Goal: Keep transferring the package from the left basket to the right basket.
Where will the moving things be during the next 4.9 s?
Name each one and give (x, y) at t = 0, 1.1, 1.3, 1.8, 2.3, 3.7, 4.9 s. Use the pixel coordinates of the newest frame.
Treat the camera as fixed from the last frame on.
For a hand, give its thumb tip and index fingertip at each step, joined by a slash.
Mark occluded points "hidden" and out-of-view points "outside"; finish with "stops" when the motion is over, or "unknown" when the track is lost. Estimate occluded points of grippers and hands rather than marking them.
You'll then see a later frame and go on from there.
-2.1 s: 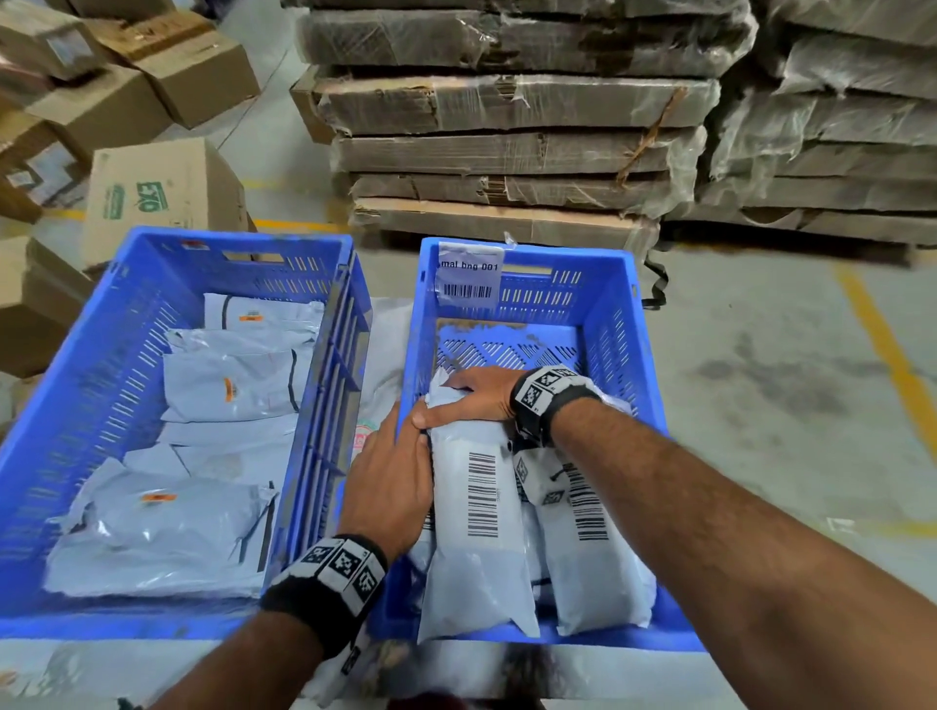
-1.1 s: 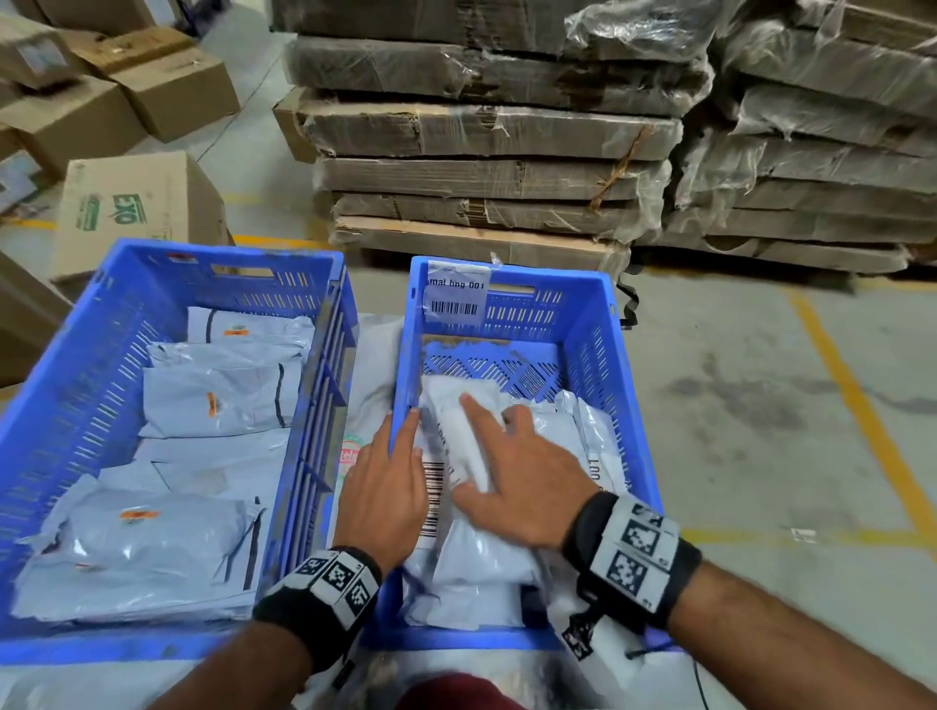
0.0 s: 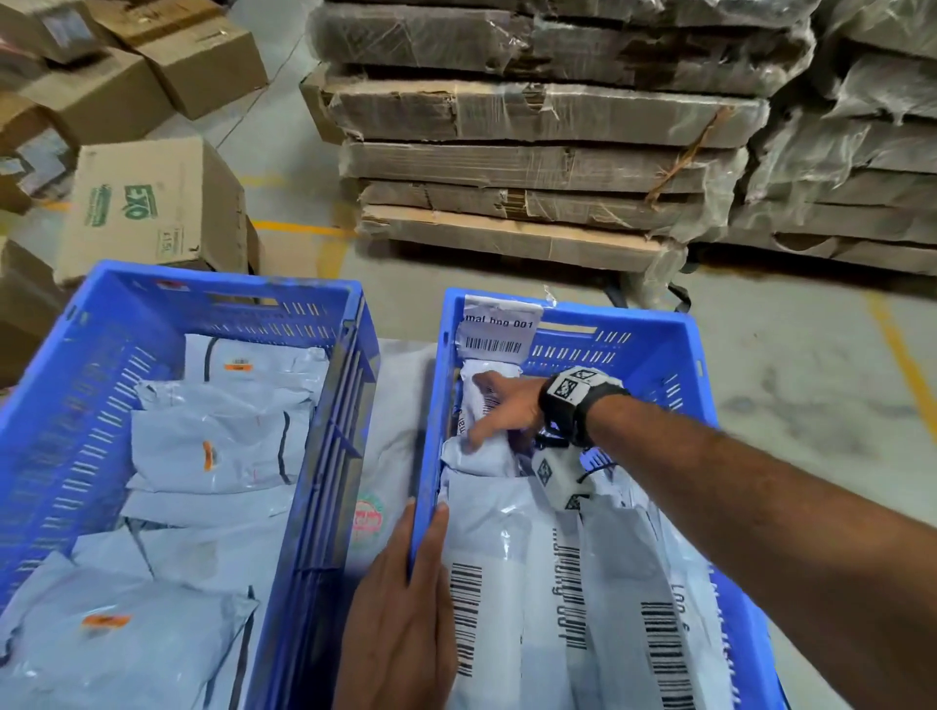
white barcoded mailer package: (644, 615) (644, 615) (644, 615) (644, 615) outside outside (534, 418)
left hand: (451, 574)/(455, 519) (444, 583)/(441, 511) (442, 580)/(443, 512) (443, 576)/(441, 512) (446, 580)/(437, 515) (452, 586)/(438, 513) (457, 577)/(451, 514)
right hand: (465, 444)/(482, 384) (518, 491)/(534, 492) (524, 496)/(532, 494) (572, 436)/(574, 400) (635, 487)/(648, 450) outside/(605, 612) (546, 467)/(526, 397)

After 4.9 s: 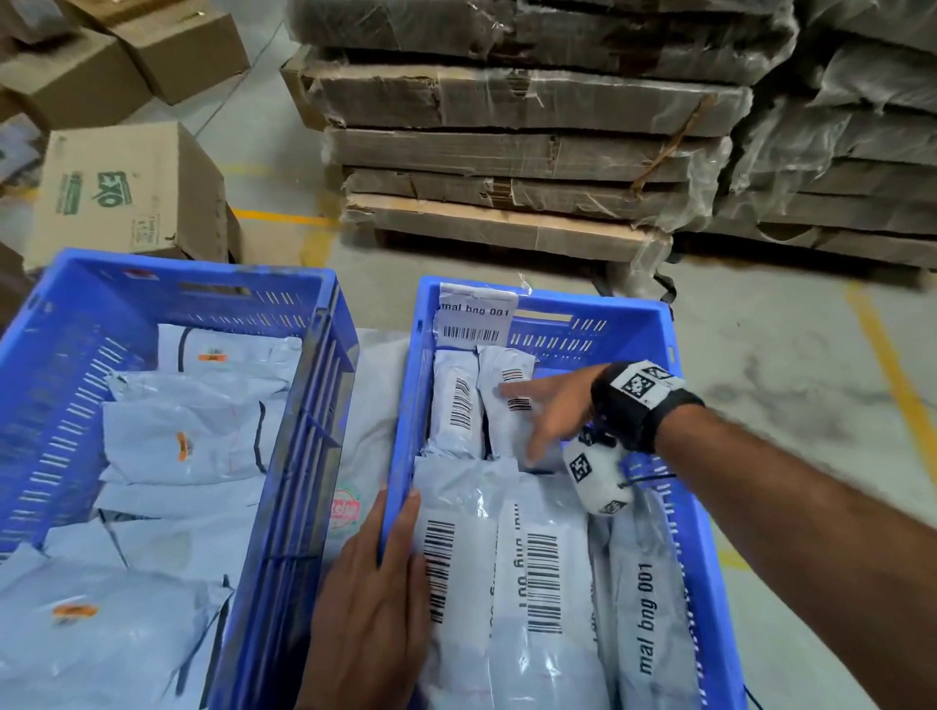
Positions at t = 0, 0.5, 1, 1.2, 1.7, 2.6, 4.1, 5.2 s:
white barcoded mailer package: (457, 586) (457, 586) (466, 593) (463, 588) (497, 537) (562, 403) (562, 417) (579, 450)
white barcoded mailer package: (545, 600) (545, 600) (545, 600) (545, 600) (545, 600) (545, 600) (545, 600) (562, 586)
left hand: (425, 563)/(422, 500) (423, 561)/(415, 496) (408, 561)/(409, 494) (408, 559)/(409, 494) (406, 565)/(407, 496) (419, 556)/(412, 498) (412, 567)/(412, 497) (409, 566)/(409, 497)
right hand: (519, 454)/(503, 385) (505, 463)/(487, 396) (421, 681)/(440, 530) (462, 636)/(448, 520) (453, 599)/(503, 512) (540, 421)/(580, 383) (511, 469)/(529, 404) (535, 622)/(574, 514)

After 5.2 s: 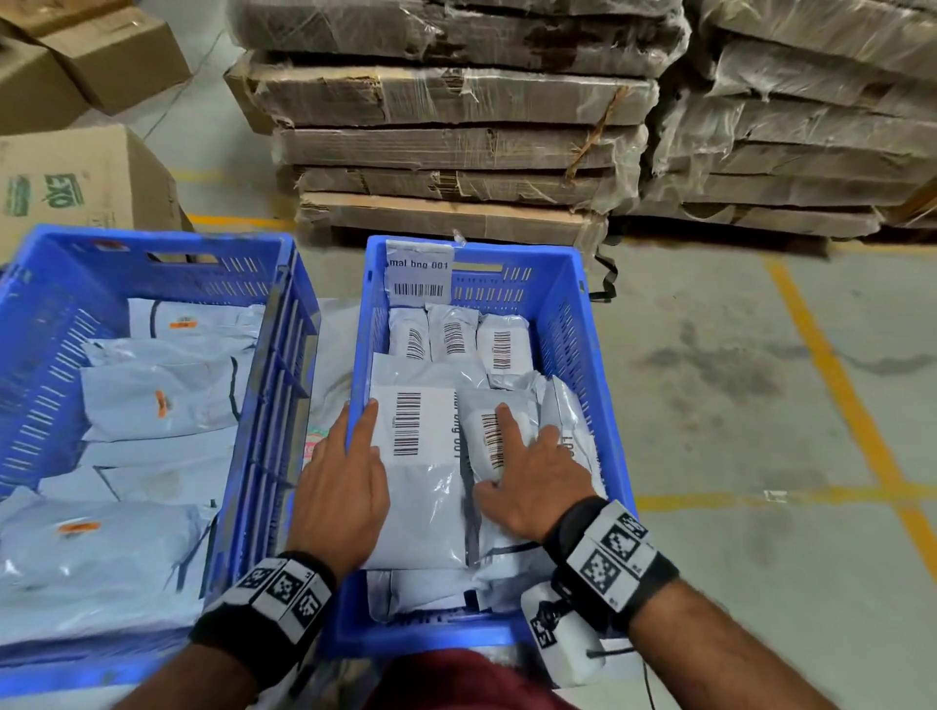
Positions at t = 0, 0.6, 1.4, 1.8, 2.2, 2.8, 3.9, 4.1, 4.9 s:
white barcoded mailer package: (502, 468) (503, 324) (508, 346) stops
white barcoded mailer package: (417, 461) (417, 461) (422, 468) (430, 466) (430, 460) (425, 369) (415, 348) (408, 352) (408, 352)
right hand: (476, 484)/(505, 405) (484, 345)/(517, 299) (407, 419)/(443, 346) (423, 516)/(428, 419) (398, 487)/(433, 409) (430, 388)/(449, 340) (402, 345)/(417, 308) (425, 426)/(430, 374) (384, 556)/(409, 444)

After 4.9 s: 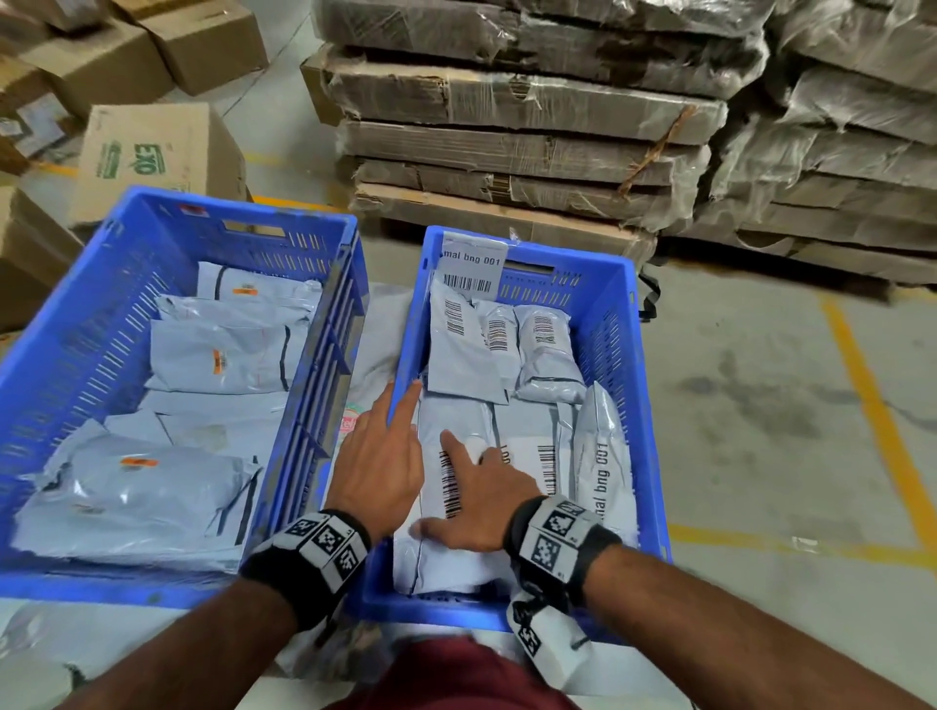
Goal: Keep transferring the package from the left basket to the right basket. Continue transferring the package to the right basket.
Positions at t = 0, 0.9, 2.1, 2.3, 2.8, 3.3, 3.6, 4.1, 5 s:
white barcoded mailer package: (458, 486) (532, 364) (498, 340) stops
white barcoded mailer package: (603, 466) (603, 466) (600, 485) (584, 487) (590, 478) (547, 333) (548, 330) (551, 329) (565, 343)
white barcoded mailer package: hidden hidden hidden hidden hidden (593, 531) (593, 531) (593, 531) (572, 505)
right hand: (413, 530)/(447, 428) (506, 394)/(521, 315) (559, 506)/(613, 438) (546, 531)/(588, 447) (578, 506)/(601, 423) (525, 360)/(565, 318) (536, 361)/(570, 314) (532, 332)/(588, 300) (531, 533)/(566, 484)

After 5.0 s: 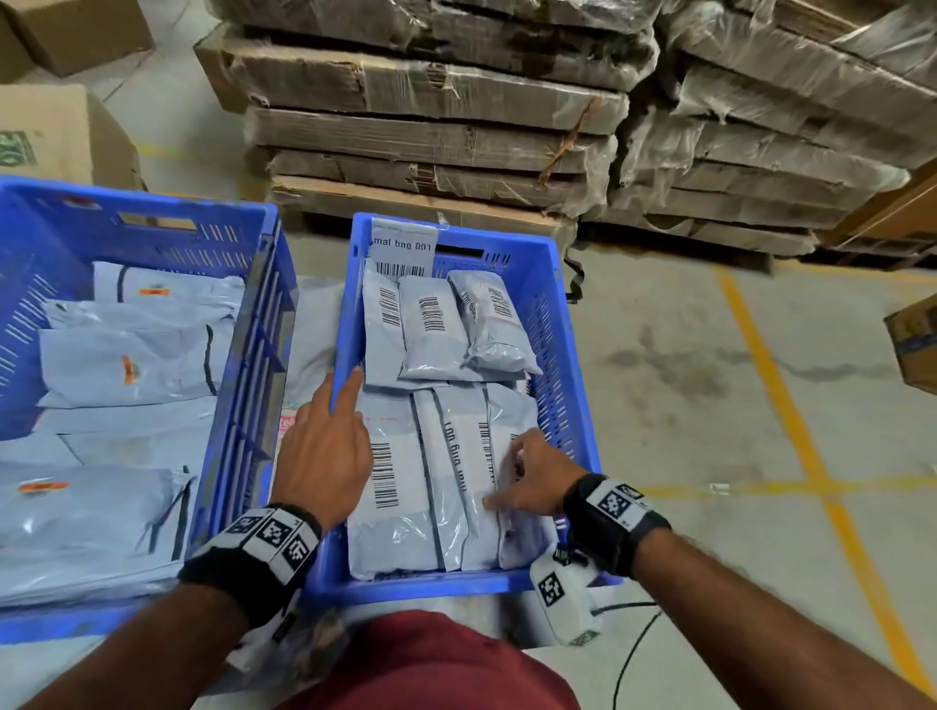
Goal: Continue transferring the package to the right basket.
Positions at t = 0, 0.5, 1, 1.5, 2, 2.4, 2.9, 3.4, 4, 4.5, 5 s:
white barcoded mailer package: (433, 328) (433, 328) (433, 328) (433, 328) (433, 328) (433, 328) (450, 312) (453, 312) (454, 331) (454, 331) hidden
white barcoded mailer package: (518, 471) (494, 464) (497, 415) (418, 316) (384, 323) (392, 328) stops
white barcoded mailer package: (467, 471) (467, 471) (467, 471) (467, 471) (467, 471) (467, 471) (467, 471) (467, 471) (466, 463) (481, 462) (460, 308)
right hand: (483, 503)/(512, 454) (464, 502)/(496, 451) (485, 442)/(492, 388) (387, 314)/(430, 302) (387, 327)/(389, 286) (417, 326)/(422, 325) (432, 343)/(435, 327) (437, 338)/(445, 306) (428, 519)/(448, 415) (487, 507)/(460, 429) (432, 323)/(463, 292)

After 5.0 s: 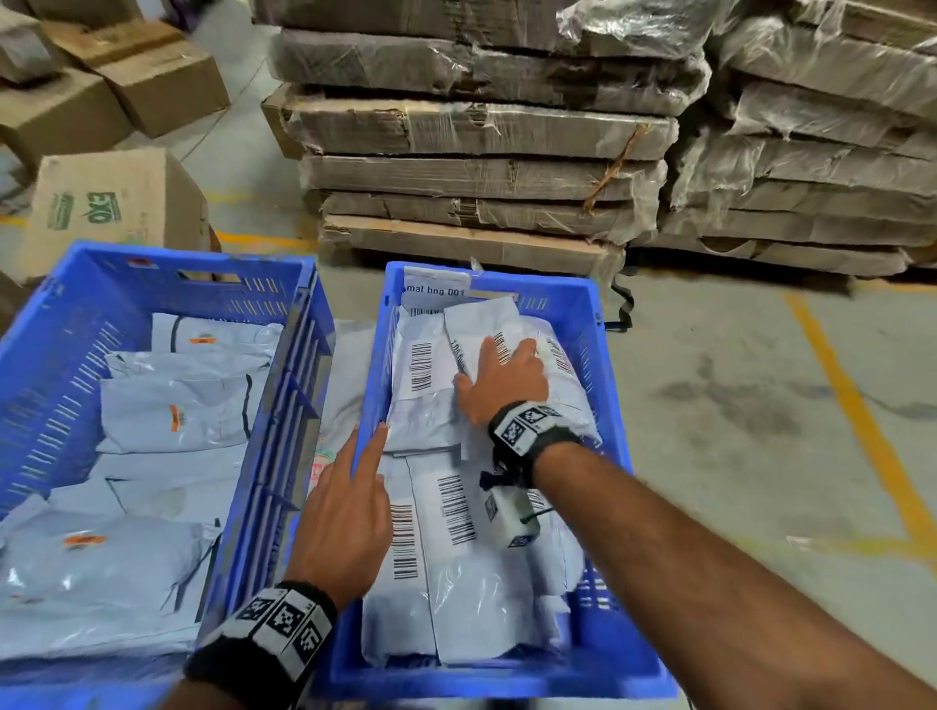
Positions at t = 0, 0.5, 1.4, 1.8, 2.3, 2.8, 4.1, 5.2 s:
white barcoded mailer package: (490, 359) (481, 371) (482, 381) stops
white barcoded mailer package: (471, 549) (471, 549) (478, 529) (479, 518) (479, 526) (551, 372) (541, 378) (541, 378)
white barcoded mailer package: (398, 564) (398, 564) (398, 564) (398, 564) (398, 564) (398, 564) (411, 551) (466, 540)
right hand: (462, 375)/(494, 340) (453, 359)/(488, 329) (432, 581)/(458, 474) (449, 564)/(459, 466) (481, 576)/(461, 505) (521, 381)/(554, 339) (380, 580)/(419, 478) (460, 591)/(440, 491)

